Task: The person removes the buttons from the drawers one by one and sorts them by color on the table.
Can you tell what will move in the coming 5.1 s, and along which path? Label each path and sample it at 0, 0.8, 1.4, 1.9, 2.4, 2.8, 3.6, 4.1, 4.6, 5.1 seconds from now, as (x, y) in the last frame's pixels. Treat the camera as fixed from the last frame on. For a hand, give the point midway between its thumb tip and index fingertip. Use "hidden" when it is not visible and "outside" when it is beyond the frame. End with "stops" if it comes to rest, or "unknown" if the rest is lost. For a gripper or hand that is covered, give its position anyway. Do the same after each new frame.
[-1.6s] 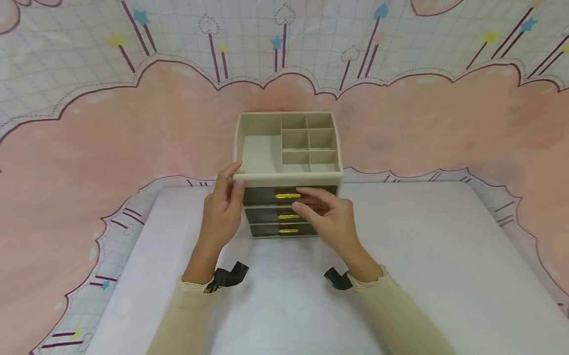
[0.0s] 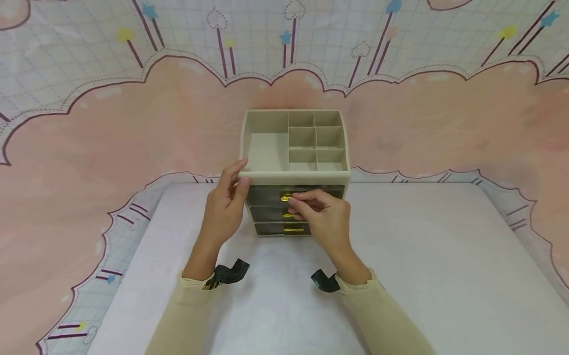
clear gray drawer with gold handle: (294, 195) (295, 201) (294, 204) (294, 208) (296, 214) stops
right hand: (284, 200) (288, 219) (292, 233) (291, 247) (297, 258) (300, 253) (259, 206) stops

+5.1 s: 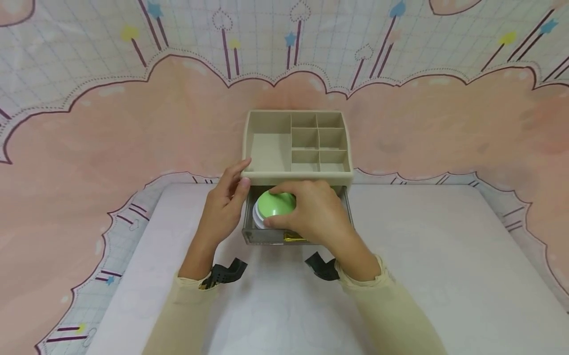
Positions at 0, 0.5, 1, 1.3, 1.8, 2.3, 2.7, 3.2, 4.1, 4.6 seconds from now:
green button with white base: (276, 209) (278, 209) (310, 202) (343, 191) (381, 186) (378, 193) (374, 200) (368, 207) (362, 216) (361, 218)
right hand: (261, 209) (264, 206) (295, 198) (334, 187) (374, 180) (370, 187) (364, 196) (358, 202) (353, 212) (353, 214)

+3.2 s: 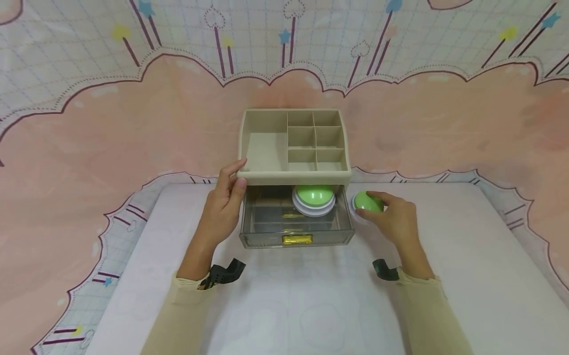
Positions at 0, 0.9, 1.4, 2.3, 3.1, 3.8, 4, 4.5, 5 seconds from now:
green button with white base: (366, 207) (360, 216) stops
green button with white base: (314, 198) (314, 198) (314, 198) (314, 198) (314, 198) (312, 199) (311, 201) (308, 210) (307, 211)
right hand: (356, 202) (352, 212) (352, 214) (358, 184) (308, 204) (296, 204) (295, 206) stops

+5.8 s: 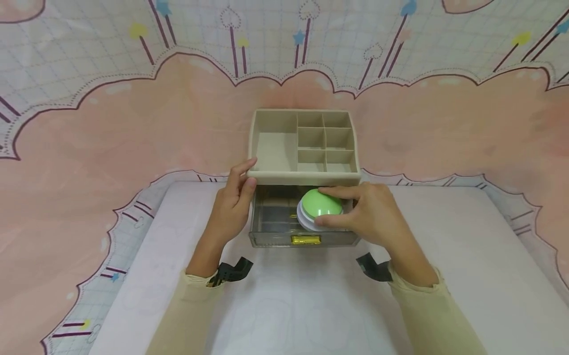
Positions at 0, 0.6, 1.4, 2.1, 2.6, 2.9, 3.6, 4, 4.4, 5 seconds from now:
green button with white base: (320, 210) (330, 206) (328, 204) (386, 198) (403, 202) (405, 204) (403, 213) (401, 216) (401, 218) (399, 220)
right hand: (311, 208) (324, 204) (323, 198) (385, 194) (401, 196) (402, 199) (398, 208) (396, 210) (395, 213) (392, 215)

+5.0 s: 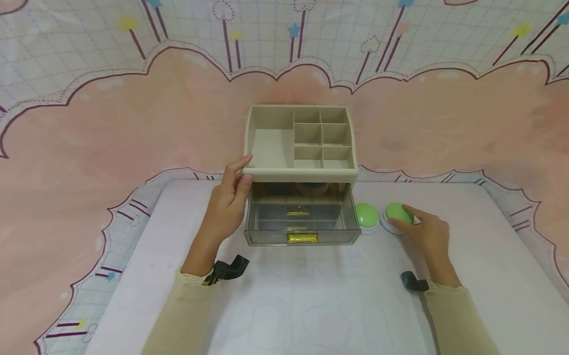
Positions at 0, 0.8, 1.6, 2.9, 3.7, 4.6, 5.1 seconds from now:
clear gray drawer with gold handle: (302, 214) (302, 214) (302, 214) (302, 212) (299, 200) stops
right hand: (390, 212) (392, 209) (369, 201) (319, 226) (313, 198) (295, 213) (294, 205)

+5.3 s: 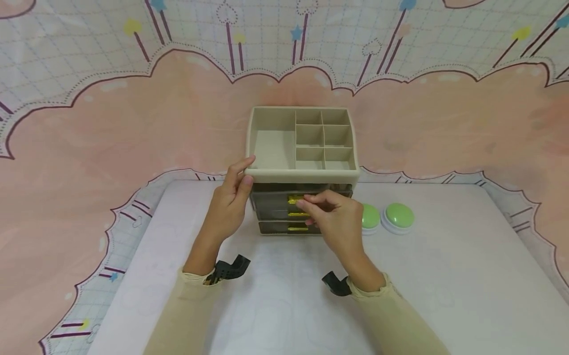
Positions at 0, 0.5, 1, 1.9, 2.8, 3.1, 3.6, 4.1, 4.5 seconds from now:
clear gray drawer with gold handle: (300, 215) (300, 215) (300, 215) (299, 212) (300, 222) (301, 226) (300, 230) stops
right hand: (295, 203) (293, 196) (296, 198) (290, 215) (293, 235) (294, 242) (294, 253) (293, 262) (295, 265)

